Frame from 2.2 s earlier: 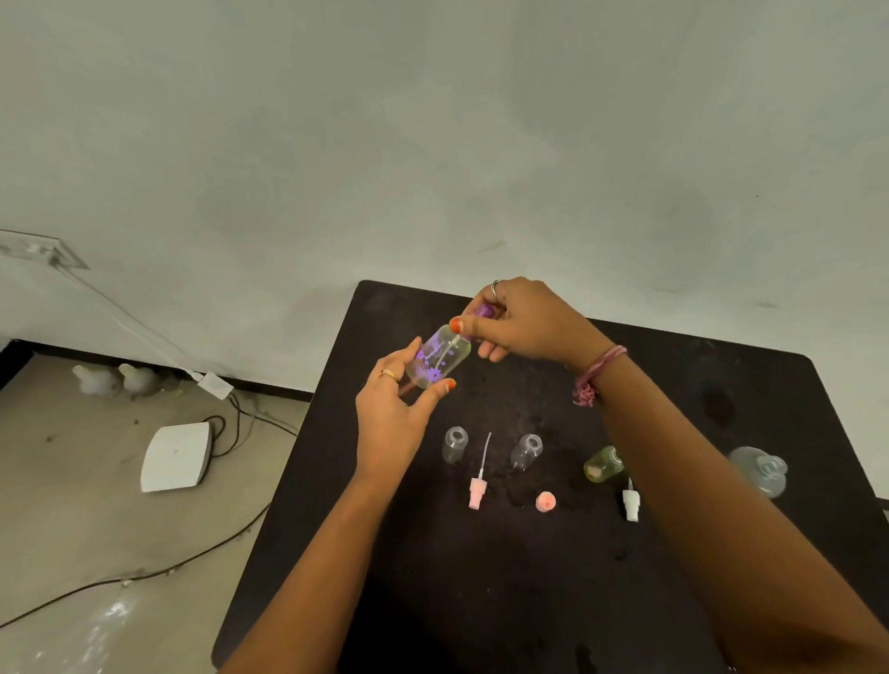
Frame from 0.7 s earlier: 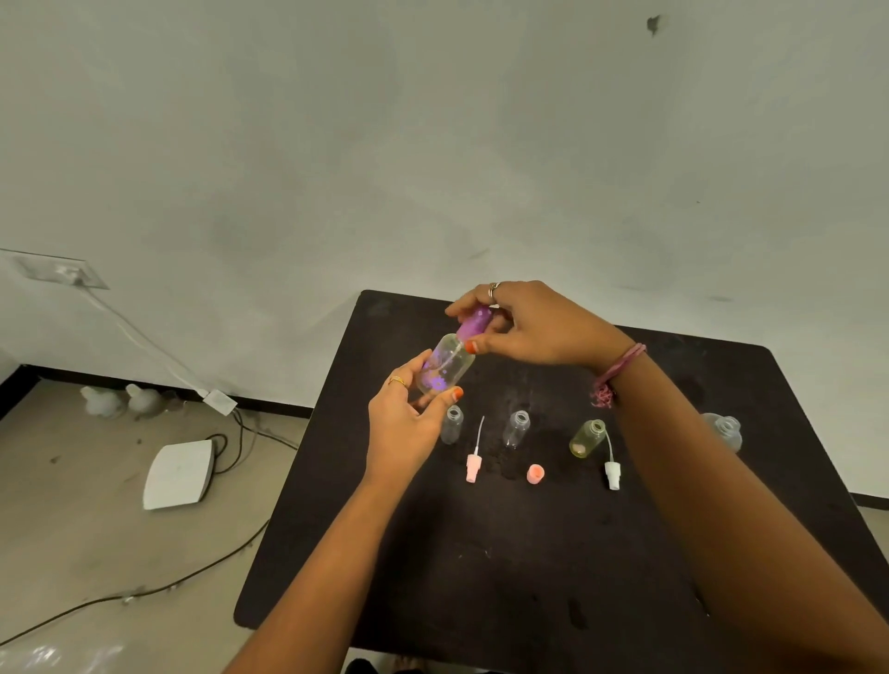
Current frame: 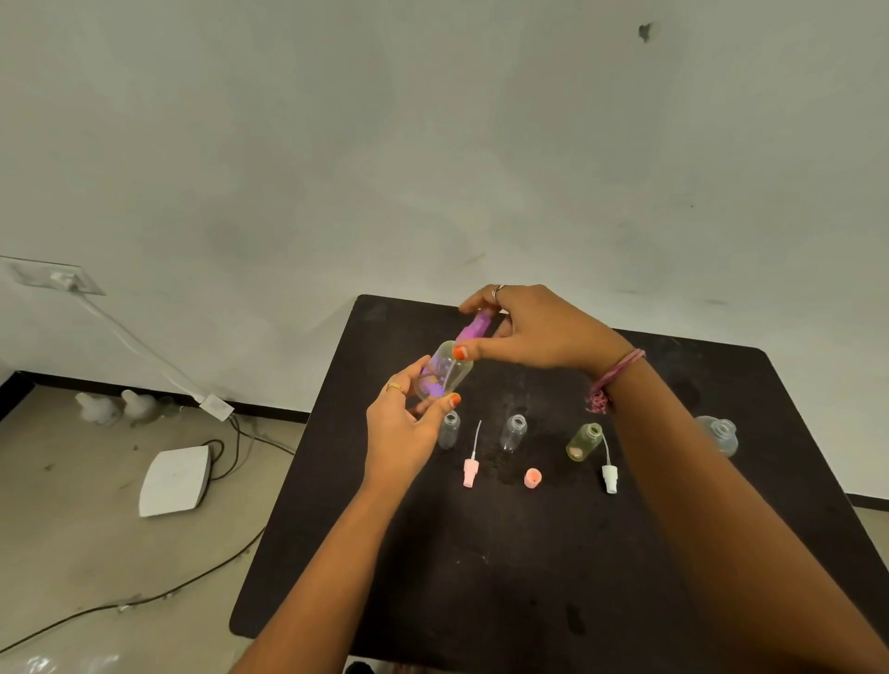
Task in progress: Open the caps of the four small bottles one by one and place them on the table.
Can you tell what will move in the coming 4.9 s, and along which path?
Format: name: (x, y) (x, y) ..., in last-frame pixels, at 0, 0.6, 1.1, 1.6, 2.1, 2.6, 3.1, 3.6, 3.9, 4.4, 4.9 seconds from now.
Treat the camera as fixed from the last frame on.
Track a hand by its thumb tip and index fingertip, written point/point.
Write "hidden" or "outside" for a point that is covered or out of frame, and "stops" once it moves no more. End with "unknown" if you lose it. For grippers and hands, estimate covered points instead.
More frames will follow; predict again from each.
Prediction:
small clear bottle with purple print: (444, 370) (449, 373) (443, 375) (401, 386) (377, 420) (379, 423) stops
purple spray pump cap: (474, 328) (483, 334) (494, 323) (514, 308) (446, 437) (419, 464) (412, 454) (406, 452) (399, 454) stops
left hand: (452, 396)/(426, 358) (456, 399)/(432, 361) (450, 402)/(424, 364) (416, 404)/(390, 381) (392, 435)/(368, 416) (390, 437)/(369, 420) (394, 440)/(376, 421) (390, 449)/(362, 417) (385, 450)/(368, 425) (467, 455)/(462, 436) (570, 456)/(550, 428)
right hand: (458, 343)/(456, 312) (467, 350)/(465, 325) (482, 331)/(472, 317) (500, 307)/(494, 298) (437, 426)/(438, 422) (416, 451)/(421, 456) (401, 448)/(412, 448) (398, 449)/(416, 443) (412, 470)/(427, 460) (550, 505)/(566, 497) (686, 504)/(714, 495)

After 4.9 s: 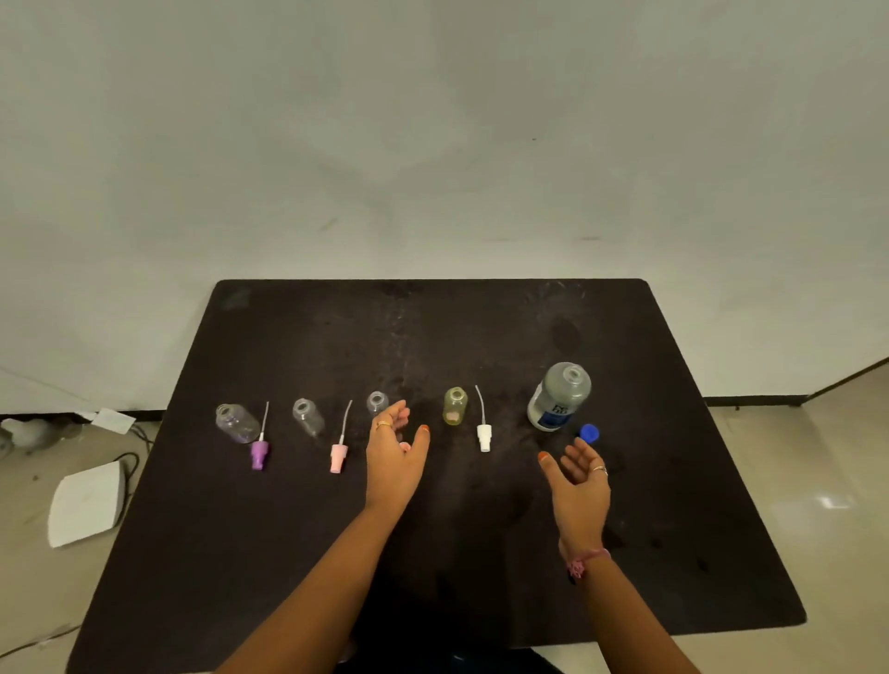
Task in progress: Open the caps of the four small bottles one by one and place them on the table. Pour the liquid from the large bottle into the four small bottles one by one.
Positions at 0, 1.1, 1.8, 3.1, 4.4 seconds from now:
small yellowish bottle: (454, 406) (455, 401) (477, 337) (561, 174) (583, 178)
large clear bottle with blue label: (558, 397) (567, 390) (580, 361) (659, 152) (686, 125)
left hand: (425, 427)/(405, 401) (466, 411)/(450, 386) (494, 343)/(472, 312) (585, 188)/(551, 150) (607, 198)/(573, 156)
right hand: (542, 454)/(573, 439) (541, 400)/(569, 370) (551, 368)/(583, 331) (612, 202)/(655, 94) (653, 179)/(690, 52)

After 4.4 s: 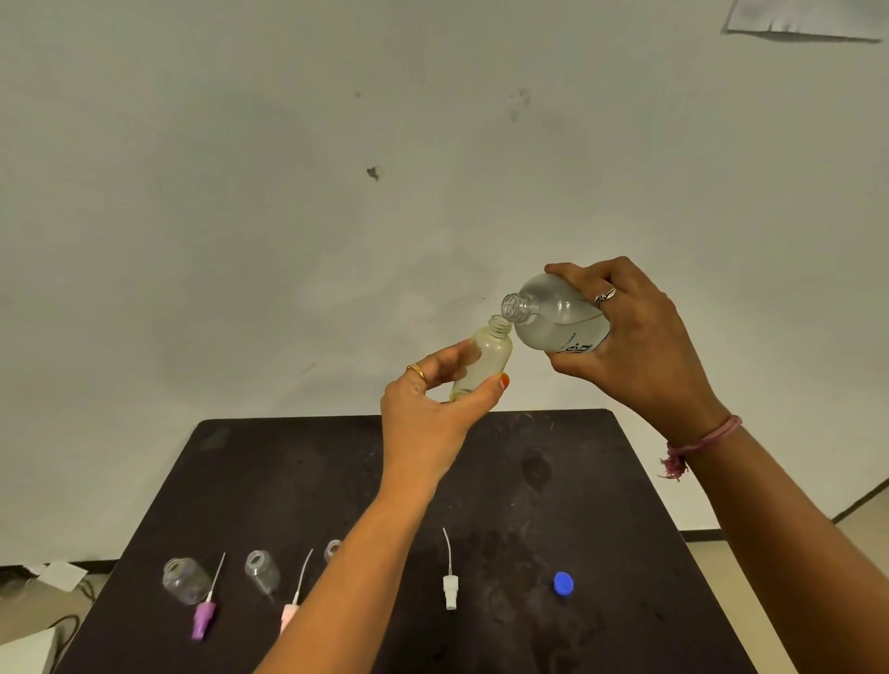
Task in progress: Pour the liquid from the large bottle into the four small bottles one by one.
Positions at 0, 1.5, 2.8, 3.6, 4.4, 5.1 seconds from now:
small yellowish bottle: (483, 357) (486, 356) (495, 357) (498, 357) (504, 364) (508, 363)
large clear bottle with blue label: (561, 315) (562, 311) (568, 309) (572, 311) (579, 318) (584, 313)
left hand: (505, 371)/(476, 339) (508, 369)/(479, 338) (518, 366)/(491, 338) (521, 368)/(492, 337) (528, 375)/(497, 343) (533, 376)/(502, 342)
right hand: (550, 351)/(555, 267) (555, 346)/(556, 262) (562, 346)/(562, 262) (565, 348)/(569, 264) (569, 351)/(574, 268) (579, 348)/(579, 264)

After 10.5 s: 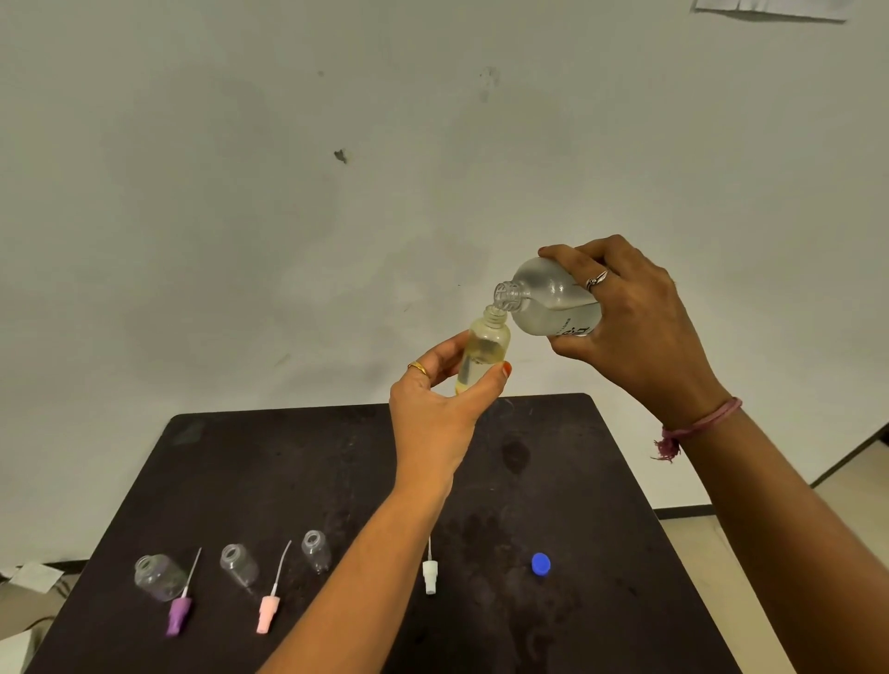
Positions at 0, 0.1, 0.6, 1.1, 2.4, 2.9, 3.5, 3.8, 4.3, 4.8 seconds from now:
right hand: (552, 332)/(550, 250) (552, 332)/(548, 251) (553, 332)/(548, 251) (548, 333)/(543, 250) (549, 331)/(543, 252) (548, 332)/(540, 253) (548, 335)/(544, 252) (547, 337)/(544, 257) (534, 341)/(545, 264) (539, 338)/(540, 259)

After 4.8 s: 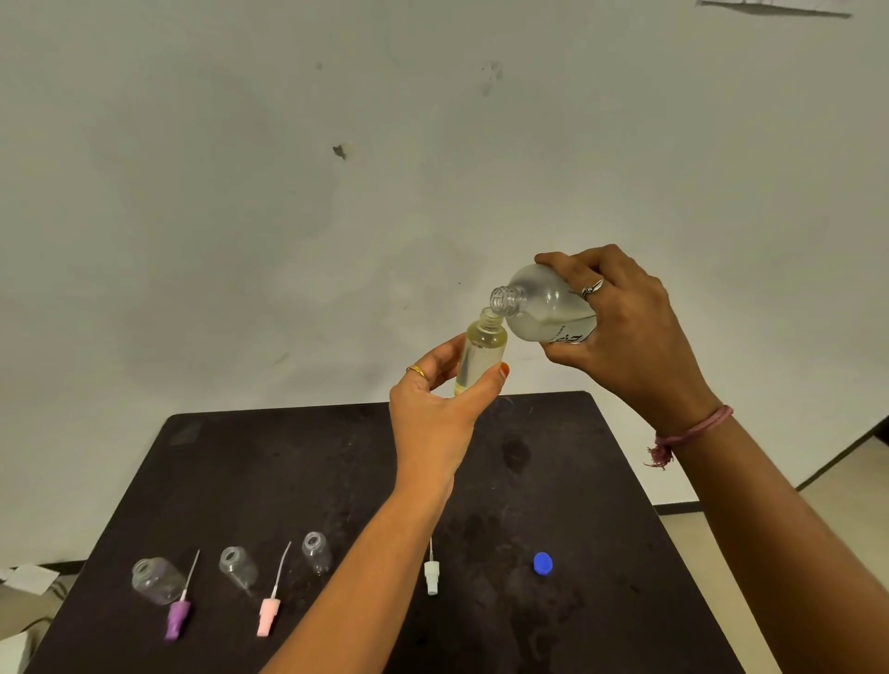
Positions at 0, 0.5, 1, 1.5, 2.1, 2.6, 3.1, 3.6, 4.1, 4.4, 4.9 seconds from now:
small yellowish bottle: (481, 352) (479, 351) (479, 352) (485, 354) (488, 357) (488, 356) (481, 365) (464, 415) (421, 492) (410, 528) (404, 543)
large clear bottle with blue label: (549, 304) (548, 300) (550, 300) (554, 302) (556, 305) (555, 313) (549, 343) (542, 408) (520, 460) (512, 479) (510, 499)
left hand: (503, 359)/(467, 329) (500, 358)/(466, 330) (502, 359)/(467, 329) (507, 361)/(472, 332) (509, 364)/(475, 332) (511, 365)/(475, 335) (501, 374)/(470, 344) (482, 425)/(458, 396) (435, 504)/(416, 476) (423, 538)/(407, 514) (414, 556)/(396, 533)
right hand: (545, 337)/(547, 258) (547, 331)/(547, 253) (549, 332)/(546, 253) (552, 337)/(551, 254) (557, 339)/(552, 257) (545, 346)/(551, 268) (528, 379)/(548, 305) (516, 418)/(542, 364) (498, 471)/(521, 422) (490, 492)/(512, 444) (487, 515)/(508, 468)

